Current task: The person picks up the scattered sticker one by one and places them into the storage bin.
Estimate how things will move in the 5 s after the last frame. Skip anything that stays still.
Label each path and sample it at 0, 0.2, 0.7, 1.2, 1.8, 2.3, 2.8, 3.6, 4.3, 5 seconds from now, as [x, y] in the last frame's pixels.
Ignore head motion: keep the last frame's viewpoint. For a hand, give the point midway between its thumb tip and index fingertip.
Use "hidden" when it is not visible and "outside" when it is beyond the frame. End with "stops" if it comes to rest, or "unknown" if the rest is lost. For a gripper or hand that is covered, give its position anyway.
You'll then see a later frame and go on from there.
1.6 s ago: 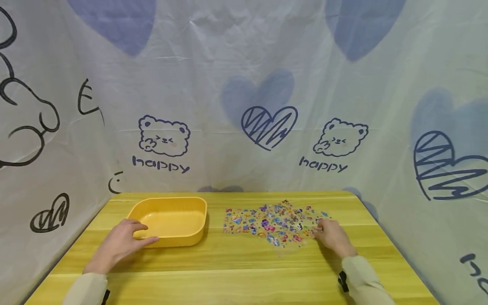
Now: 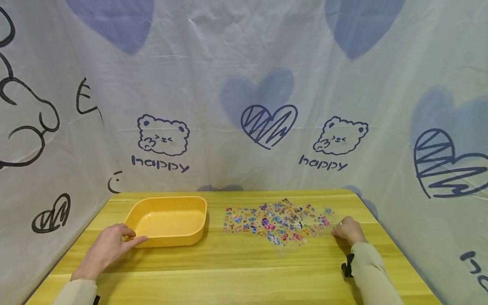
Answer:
clear sticker sheet with pink and blue ponies: [316, 219] [317, 217] [326, 212] [338, 203] [315, 198] [283, 198] [264, 196] [226, 196] [199, 200] [181, 208]
right hand: [330, 228] [334, 226] [343, 214] [350, 200] [327, 200] [299, 198] [277, 200] [243, 198] [216, 206] [198, 209]

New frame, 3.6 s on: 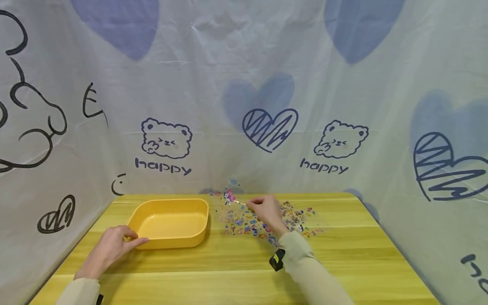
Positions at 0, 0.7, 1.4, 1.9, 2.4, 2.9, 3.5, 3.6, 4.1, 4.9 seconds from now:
clear sticker sheet with pink and blue ponies: [227, 199] [201, 202] [183, 210] [181, 224] [171, 224] [160, 228] [164, 227] stops
right hand: [245, 201] [218, 208] [200, 212] [190, 218] [182, 222] [183, 221] [195, 219] [197, 218] [214, 215] [269, 221]

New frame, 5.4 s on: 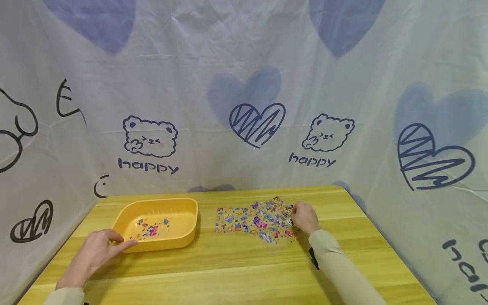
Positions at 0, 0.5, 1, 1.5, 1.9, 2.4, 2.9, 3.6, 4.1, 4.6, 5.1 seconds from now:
clear sticker sheet with purple and white ponies: [290, 217] [290, 217] [293, 217] [296, 217] [299, 218] [307, 217] [311, 208] [307, 193] [280, 196] [261, 197] [251, 198]
right hand: [290, 213] [305, 216] [306, 216] [309, 217] [313, 219] [319, 212] [322, 206] [320, 194] [296, 196] [278, 201] [266, 203]

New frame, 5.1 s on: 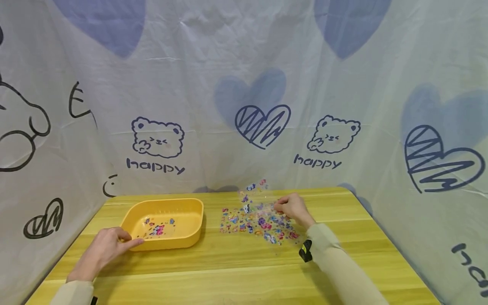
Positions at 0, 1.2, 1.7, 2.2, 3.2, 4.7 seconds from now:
clear sticker sheet with purple and white ponies: [256, 198] [211, 196] [192, 203] [173, 212] [163, 220] [159, 227]
right hand: [271, 204] [228, 201] [210, 209] [195, 212] [174, 221] [186, 217]

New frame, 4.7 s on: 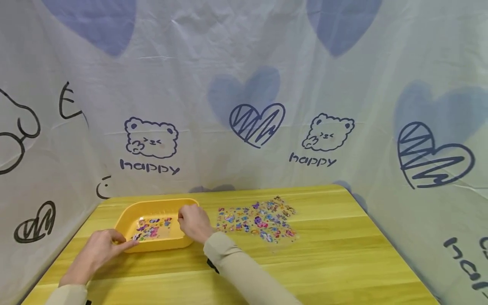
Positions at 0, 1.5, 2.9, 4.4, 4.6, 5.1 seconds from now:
clear sticker sheet with pale blue and red ponies: [276, 231] [276, 231] [277, 231] [306, 218] [308, 212] [310, 205]
right hand: [181, 217] [268, 224] [288, 227] [319, 212] [321, 211] [322, 205]

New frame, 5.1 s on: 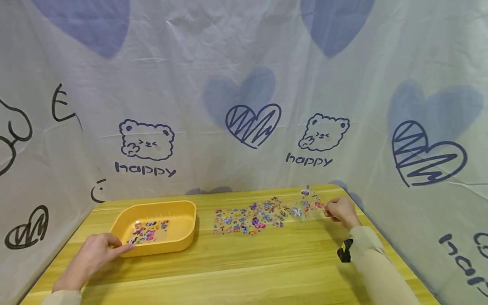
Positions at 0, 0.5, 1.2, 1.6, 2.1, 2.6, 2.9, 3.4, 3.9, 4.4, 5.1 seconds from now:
clear sticker sheet with pale blue and red ponies: [307, 204] [294, 202] [274, 202] [260, 201] [262, 209] [267, 209] [263, 201] [247, 198] [228, 193] [208, 193] [184, 200]
right hand: [319, 205] [307, 204] [287, 206] [272, 206] [268, 209] [281, 210] [277, 204] [260, 201] [243, 197] [225, 198] [204, 204]

